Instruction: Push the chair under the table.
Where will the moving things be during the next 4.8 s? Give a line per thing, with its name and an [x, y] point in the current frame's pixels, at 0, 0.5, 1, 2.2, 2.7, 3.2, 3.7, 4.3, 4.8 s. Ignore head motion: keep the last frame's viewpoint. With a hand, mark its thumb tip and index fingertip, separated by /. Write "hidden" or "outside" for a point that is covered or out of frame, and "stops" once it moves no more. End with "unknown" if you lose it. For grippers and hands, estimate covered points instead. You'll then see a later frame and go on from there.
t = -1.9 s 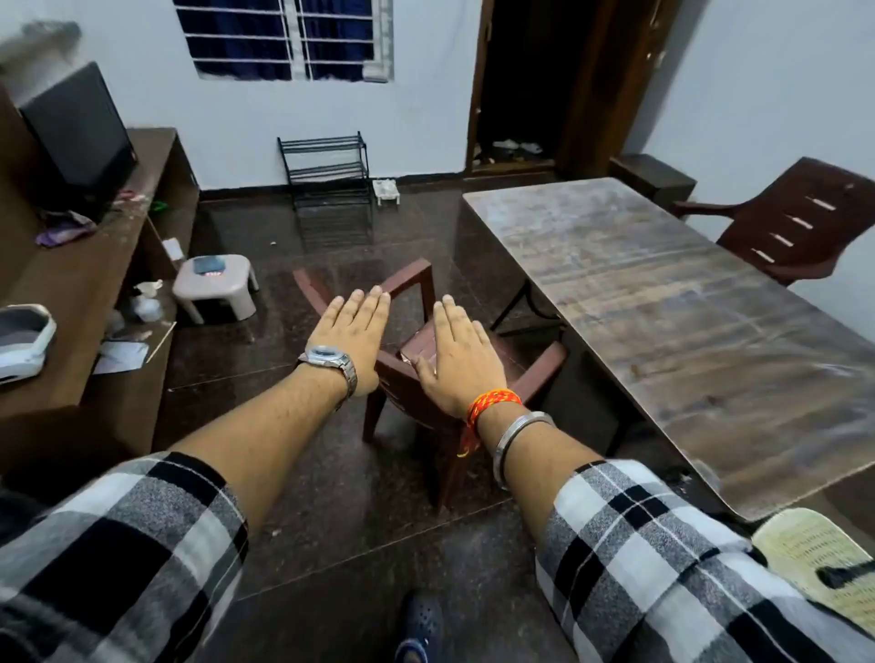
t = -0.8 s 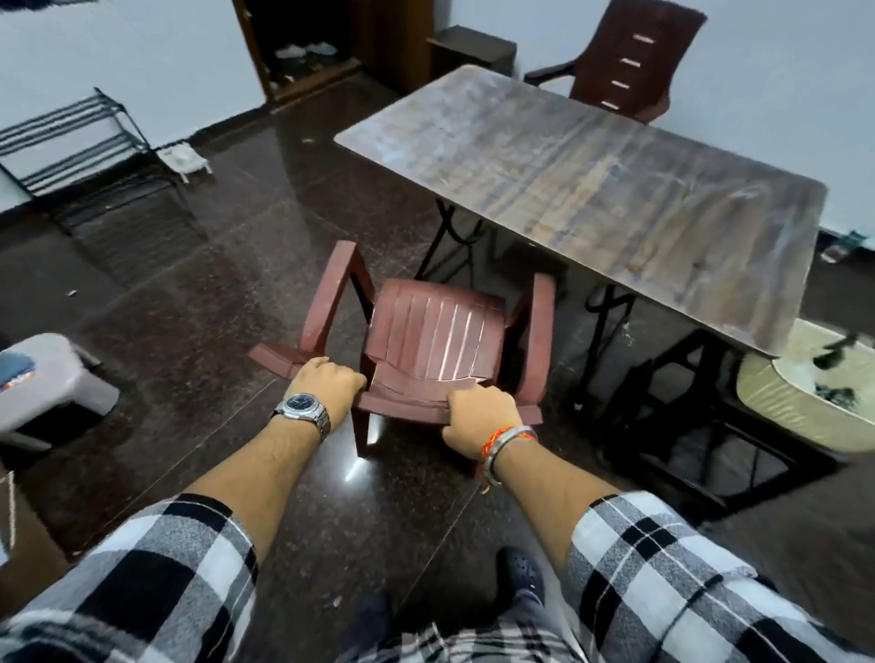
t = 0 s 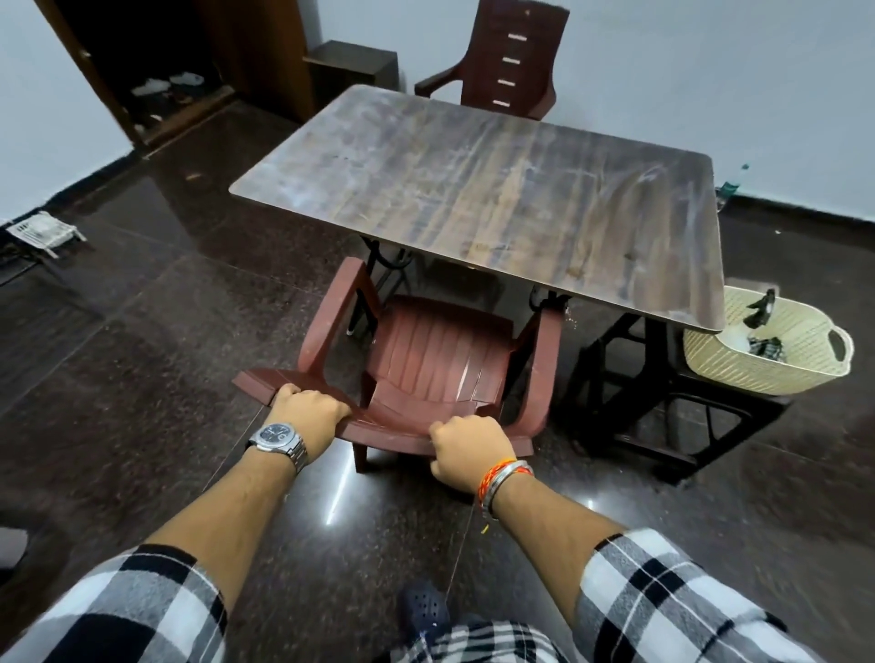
maroon plastic armchair: [424, 383] [415, 348] [418, 329] [473, 163] stops
left hand: [322, 414]/[347, 410] [322, 357]/[342, 356] [335, 326]/[346, 330] [230, 206]/[224, 167] [179, 98]/[164, 62] [211, 49]/[207, 25] [262, 6]/outside outside outside
right hand: [438, 448]/[444, 433] [421, 385]/[430, 372] [426, 353]/[438, 341] [262, 223]/[290, 193] [205, 103]/[227, 74] [235, 61]/[259, 45] [283, 19]/[306, 8] outside outside

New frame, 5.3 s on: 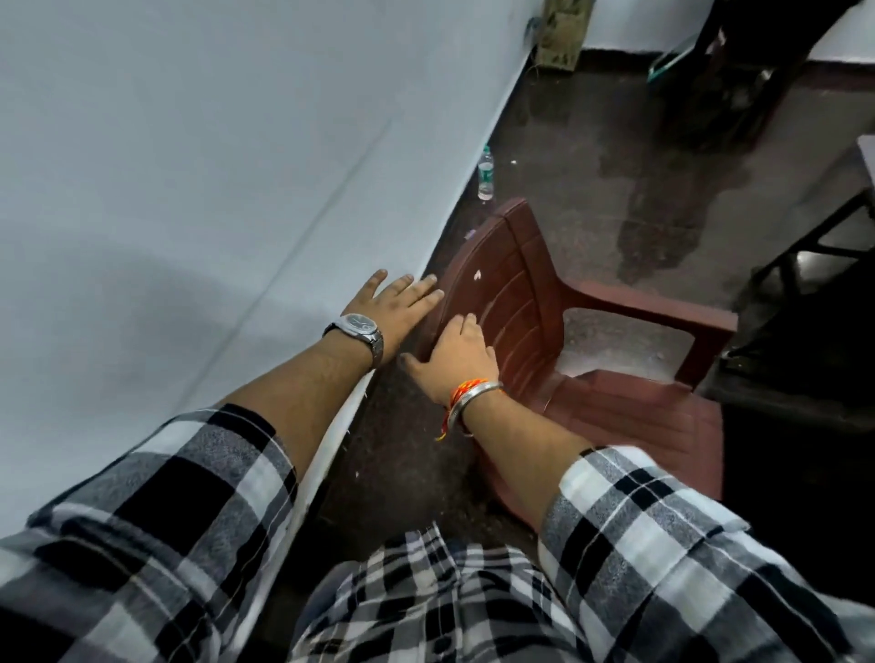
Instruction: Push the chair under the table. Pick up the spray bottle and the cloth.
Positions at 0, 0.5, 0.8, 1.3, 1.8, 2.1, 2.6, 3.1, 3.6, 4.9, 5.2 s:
maroon plastic armchair: [567, 376] [560, 379] [613, 377] [706, 363] [710, 342] [729, 330] [741, 334] [767, 342] [779, 349] [781, 271] [781, 271]
left hand: [398, 336]/[438, 281] [470, 287]/[495, 291] [524, 280]/[541, 284] [626, 245]/[639, 254] [660, 226]/[670, 234] [668, 228]/[678, 231] [685, 224]/[697, 232] [718, 228]/[729, 235] [723, 239]/[735, 245] outside outside
right hand: [401, 354]/[462, 312] [428, 345]/[474, 301] [498, 339]/[538, 295] [630, 306]/[653, 281] [665, 237]/[677, 242] [654, 244]/[662, 245] [675, 256]/[695, 266] [719, 267]/[730, 275] [721, 275]/[740, 285] outside outside

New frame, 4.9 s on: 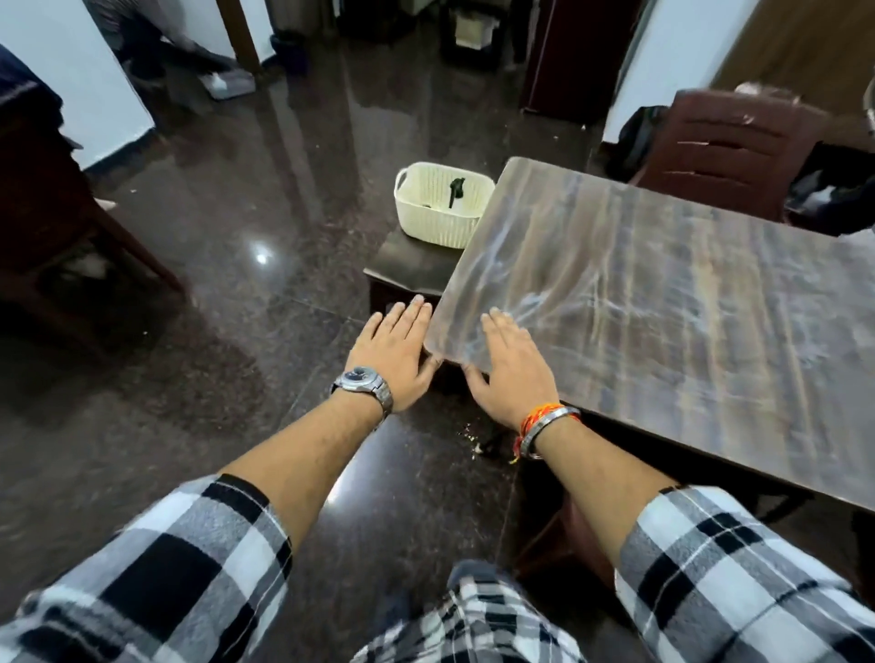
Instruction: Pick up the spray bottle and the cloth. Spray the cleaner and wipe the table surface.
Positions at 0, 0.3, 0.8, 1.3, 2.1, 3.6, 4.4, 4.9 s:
white spray bottle with black nozzle: [455, 195] [455, 195] [455, 195] [455, 195] [459, 191] [501, 188] [543, 235] [584, 228]
green checkered cloth: hidden [427, 206] [427, 206] [427, 206] [433, 223] [464, 208] [486, 180] [497, 183]
left hand: [438, 350]/[424, 298] [402, 255]/[393, 216] [410, 190]/[406, 166] [422, 190]/[422, 178] [417, 219]/[423, 219] [489, 183]/[491, 205] [490, 157]/[483, 170] [500, 156]/[493, 170]
right hand: [469, 359]/[489, 310] [439, 261]/[459, 227] [432, 185]/[454, 173] [442, 181]/[465, 177] [464, 181]/[466, 187] [524, 167]/[536, 156] [551, 202]/[545, 207] [593, 194]/[585, 199]

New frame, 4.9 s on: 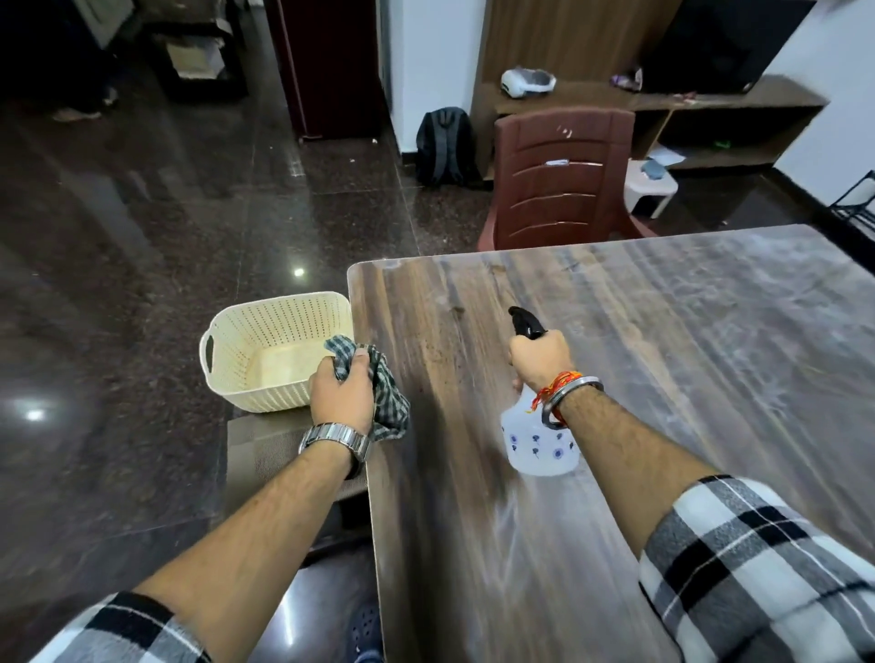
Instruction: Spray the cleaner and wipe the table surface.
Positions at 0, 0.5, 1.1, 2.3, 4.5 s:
white spray bottle with black nozzle: [537, 410] [598, 436] [573, 418] [517, 366] [626, 321]
green checkered cloth: [377, 388] [447, 407] [438, 381] [430, 363] [523, 283]
left hand: [361, 345]/[356, 357] [441, 376]/[428, 386] [430, 354]/[421, 369] [466, 371]/[438, 352] [537, 274]/[514, 274]
right hand: [520, 349]/[511, 356] [564, 377]/[556, 385] [547, 351]/[542, 362] [490, 311]/[485, 322] [599, 284]/[590, 287]

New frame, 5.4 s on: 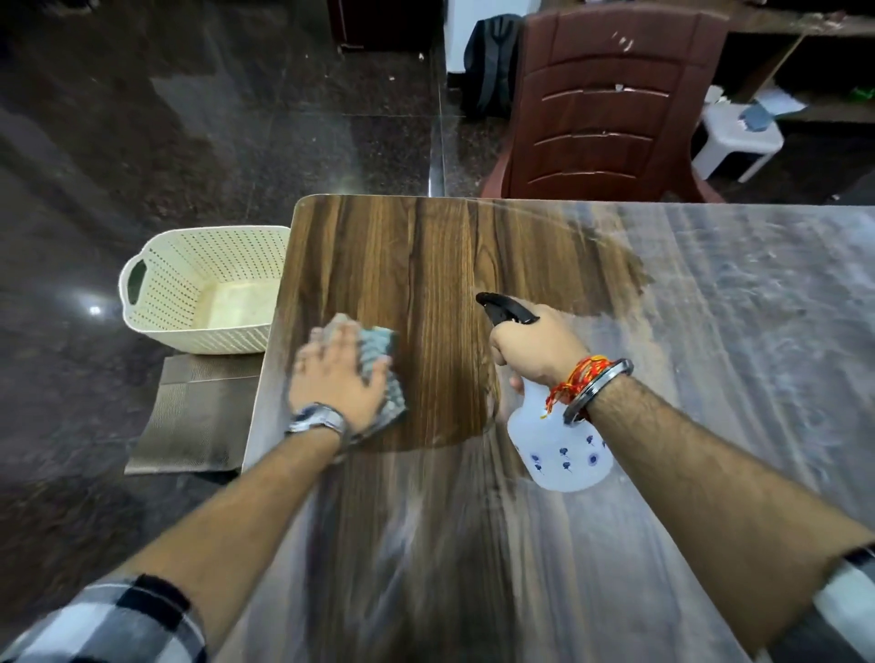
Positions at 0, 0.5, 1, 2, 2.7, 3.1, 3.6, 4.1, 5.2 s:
white spray bottle with black nozzle: [552, 413] [618, 450] [695, 446] outside outside outside outside [771, 648] outside
green checkered cloth: [361, 375] [423, 316] [626, 382] [290, 551] outside [314, 628] [377, 468] [573, 465] outside
left hand: [379, 358]/[345, 320] [444, 303]/[406, 277] [646, 400]/[622, 356] [306, 553]/[268, 495] outside/[214, 655] [347, 625]/[281, 583] [410, 468]/[361, 428] [613, 489]/[573, 430] outside/[298, 640]
right hand: [502, 346]/[499, 357] [600, 371]/[582, 372] [659, 374]/[638, 363] [470, 627]/[465, 637] outside outside [574, 561]/[560, 571] [722, 537]/[703, 528] outside

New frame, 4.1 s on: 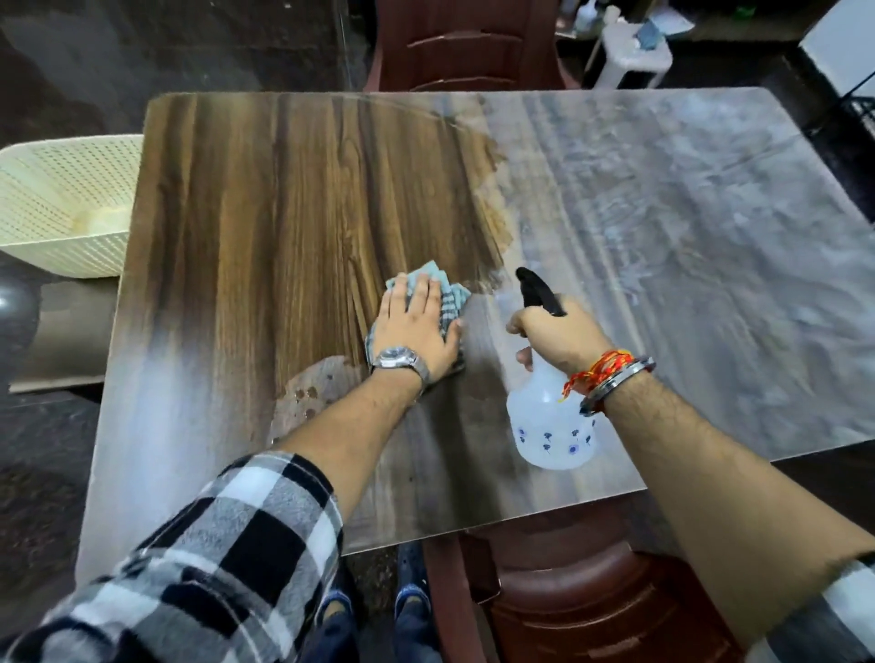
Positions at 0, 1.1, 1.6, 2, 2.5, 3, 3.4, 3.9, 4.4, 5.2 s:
white spray bottle with black nozzle: [550, 394] [491, 566] [591, 618] [635, 557] [643, 444] [539, 267] [555, 246] [626, 253] [644, 313] [709, 509]
green checkered cloth: [427, 309] [210, 493] [453, 446] [499, 394] [516, 335] [393, 162] [327, 109] [539, 151] [455, 154] [607, 436]
left hand: [456, 320]/[428, 283] [246, 488]/[177, 465] [492, 472]/[445, 427] [525, 416]/[486, 368] [544, 360]/[512, 311] [415, 162]/[379, 137] [352, 100]/[307, 92] [558, 161]/[540, 133] [479, 158]/[447, 133] [613, 476]/[620, 416]
right hand: [513, 319]/[507, 321] [453, 465]/[446, 483] [542, 506]/[555, 523] [582, 445]/[586, 463] [597, 354]/[582, 356] [504, 203]/[502, 211] [525, 174]/[513, 176] [612, 189]/[597, 186] [620, 245]/[611, 256] [675, 413]/[649, 401]

